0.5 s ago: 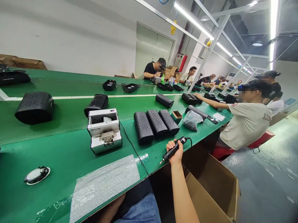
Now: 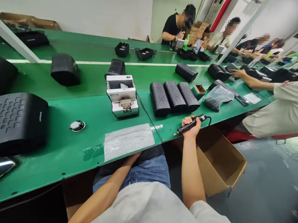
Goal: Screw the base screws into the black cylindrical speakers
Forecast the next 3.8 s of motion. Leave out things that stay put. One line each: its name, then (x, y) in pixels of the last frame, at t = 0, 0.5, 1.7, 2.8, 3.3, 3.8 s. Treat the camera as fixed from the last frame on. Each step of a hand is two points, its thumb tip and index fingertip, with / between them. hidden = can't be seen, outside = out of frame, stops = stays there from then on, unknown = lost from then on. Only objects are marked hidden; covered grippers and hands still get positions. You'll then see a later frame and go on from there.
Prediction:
black electric screwdriver: (190, 126) (193, 126) (194, 126) hidden (217, 130) (137, 58)
black cylindrical speaker: (65, 69) (65, 69) (65, 69) (101, 91) (137, 130) (137, 134)
right hand: (198, 114)/(192, 112) (202, 117)/(195, 115) (201, 118)/(196, 120) unknown

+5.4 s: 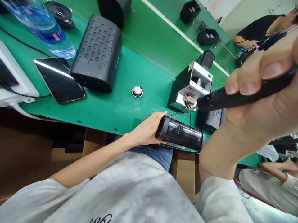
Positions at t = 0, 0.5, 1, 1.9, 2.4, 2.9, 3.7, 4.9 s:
black electric screwdriver: hidden hidden outside (284, 88) (263, 82) (211, 103) outside hidden
black cylindrical speaker: (181, 134) (180, 134) (181, 133) (182, 134) (178, 132) (174, 131) (181, 133) (182, 133)
left hand: (166, 143)/(169, 113) (164, 142)/(170, 111) (161, 139)/(169, 111) (164, 141)/(169, 110) (165, 142)/(168, 112) (163, 148)/(168, 113) (163, 141)/(166, 113) (163, 142)/(169, 113)

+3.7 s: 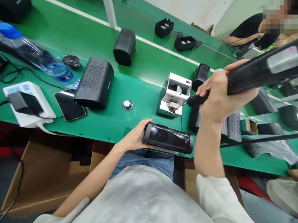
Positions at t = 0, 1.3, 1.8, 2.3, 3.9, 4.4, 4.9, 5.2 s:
black electric screwdriver: (242, 79) hidden (247, 117) (235, 98) hidden hidden (232, 100) (224, 82)

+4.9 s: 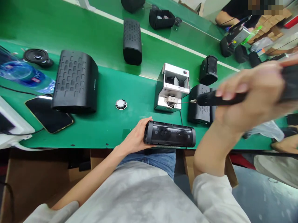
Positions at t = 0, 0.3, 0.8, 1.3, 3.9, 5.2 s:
black electric screwdriver: (247, 92) (243, 71) (241, 75) (239, 75) (208, 109) (261, 117)
right hand: (276, 67)/(290, 66) (212, 56)/(220, 64) (226, 65)/(238, 64) (223, 64)/(235, 62) (196, 101)/(206, 98) (271, 98)/outside

